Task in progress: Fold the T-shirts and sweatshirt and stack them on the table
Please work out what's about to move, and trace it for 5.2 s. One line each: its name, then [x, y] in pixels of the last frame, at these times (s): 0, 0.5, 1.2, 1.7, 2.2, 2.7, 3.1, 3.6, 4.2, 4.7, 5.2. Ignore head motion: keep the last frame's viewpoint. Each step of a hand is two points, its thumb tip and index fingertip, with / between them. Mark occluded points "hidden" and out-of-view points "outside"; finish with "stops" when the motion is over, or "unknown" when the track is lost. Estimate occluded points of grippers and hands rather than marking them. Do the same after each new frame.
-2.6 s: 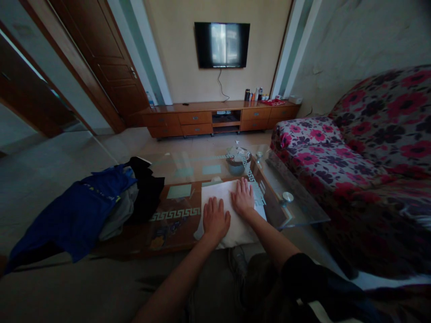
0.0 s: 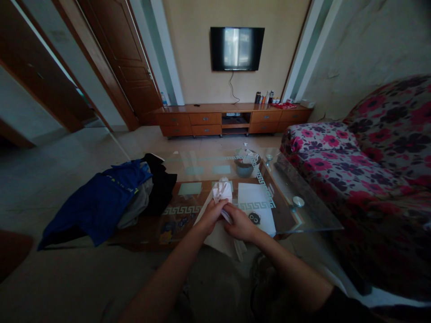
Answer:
white T-shirt: [221, 223] [224, 221] [226, 221] [225, 222] [227, 208] [223, 206] [231, 215] [212, 195] [216, 185] [231, 196] [227, 199]
left hand: [228, 200]/[227, 196] [229, 200]/[228, 196] [229, 200]/[230, 197] [231, 200]/[233, 194] [227, 193]/[227, 190] [205, 189]/[205, 184] [210, 195]/[211, 190] [194, 182]/[200, 178] [201, 182]/[200, 175] [199, 180]/[200, 176] [206, 211]/[204, 197]
right hand: [229, 227]/[217, 207] [230, 202]/[231, 202] [236, 198]/[235, 200] [233, 200]/[229, 203] [248, 186]/[245, 185] [243, 199]/[239, 189] [249, 201]/[243, 193] [243, 208]/[243, 208] [235, 198]/[233, 194] [257, 179]/[252, 176] [256, 210]/[251, 209]

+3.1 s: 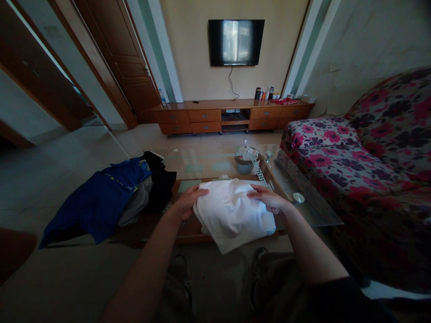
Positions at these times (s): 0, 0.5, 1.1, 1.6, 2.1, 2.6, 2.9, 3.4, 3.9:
white T-shirt: [230, 212] [211, 192] [215, 182] [230, 192] [226, 196] [228, 208] [229, 208] [228, 207] [231, 205]
left hand: [209, 192]/[210, 187] [193, 179]/[199, 175] [200, 179]/[199, 172] [198, 177]/[199, 173] [206, 208]/[203, 194] [212, 197]/[211, 195] [227, 198]/[224, 186] [214, 194]/[210, 185] [193, 189]/[194, 186]
right hand: [249, 197]/[243, 190] [243, 204]/[243, 204] [234, 194]/[233, 190] [256, 175]/[252, 172] [256, 206]/[251, 205] [238, 195]/[239, 193] [231, 194]/[233, 184] [239, 191]/[247, 181] [191, 219]/[199, 200]

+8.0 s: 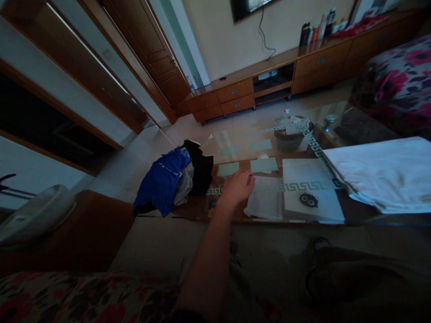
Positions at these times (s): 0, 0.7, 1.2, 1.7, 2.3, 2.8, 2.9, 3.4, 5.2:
blue marathon T-shirt: [162, 181] [162, 181] [162, 181] [162, 181] [155, 185] [276, 179] [292, 184] [272, 200] [278, 196]
left hand: [255, 178]/[254, 178] [255, 178]/[254, 178] [253, 177]/[253, 178] [221, 172]/[219, 170] [192, 178]/[184, 173] [228, 167]/[224, 149] [239, 170]/[232, 149] [241, 167]/[235, 160] [257, 171]/[268, 171]

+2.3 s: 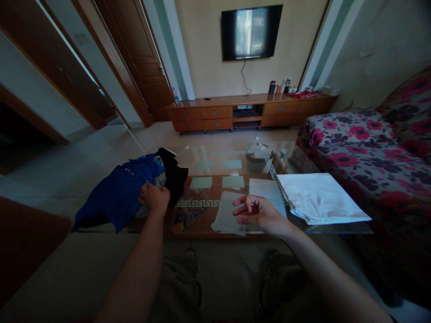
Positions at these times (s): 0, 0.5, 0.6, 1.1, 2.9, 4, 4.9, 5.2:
blue marathon T-shirt: [120, 192] [238, 192] [248, 197] [235, 210] [239, 206] [240, 207] [254, 210] [257, 210]
left hand: [164, 187]/[156, 182] [205, 180]/[203, 165] [213, 184]/[209, 166] [214, 181]/[210, 175] [227, 186]/[235, 187] [231, 190]/[232, 192] [228, 188]/[228, 191] [221, 202]/[216, 202]
right hand: [241, 221]/[253, 213] [237, 208]/[244, 188] [240, 205]/[244, 186] [245, 204]/[247, 184] [246, 198]/[243, 193] [236, 209]/[240, 200] [290, 173]/[289, 176] [296, 172]/[297, 175]

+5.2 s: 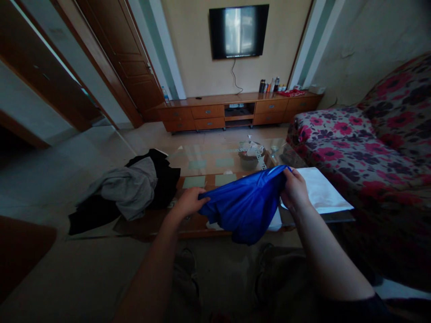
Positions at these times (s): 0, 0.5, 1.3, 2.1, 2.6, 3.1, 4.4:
blue marathon T-shirt: [246, 205] [240, 207] [221, 206] [237, 209] [240, 204] [238, 206] [242, 197]
left hand: [213, 199]/[208, 199] [211, 181]/[213, 189] [213, 181]/[212, 169] [235, 203]/[236, 200] [216, 180]/[218, 186] [214, 190]/[213, 195] [236, 218]/[234, 201]
right hand: [283, 166]/[284, 170] [274, 172]/[277, 168] [229, 199]/[231, 203] [262, 172]/[259, 175] [273, 169]/[270, 169] [279, 167]/[278, 166] [271, 167]/[263, 168]

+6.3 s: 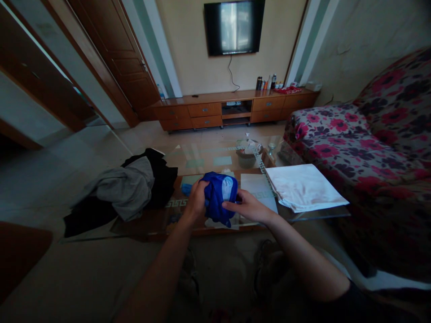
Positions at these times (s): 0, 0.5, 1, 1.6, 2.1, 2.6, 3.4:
blue marathon T-shirt: [219, 196] [225, 196] [225, 197] [222, 203] [206, 207] [198, 245] [214, 295]
left hand: [206, 180]/[211, 183] [195, 175]/[200, 175] [192, 172]/[196, 174] [166, 176]/[168, 181] [110, 190]/[117, 189] outside unknown
right hand: [226, 204]/[223, 199] [249, 179]/[249, 173] [256, 175]/[254, 181] [266, 196]/[270, 198] [336, 169]/[328, 162] unknown

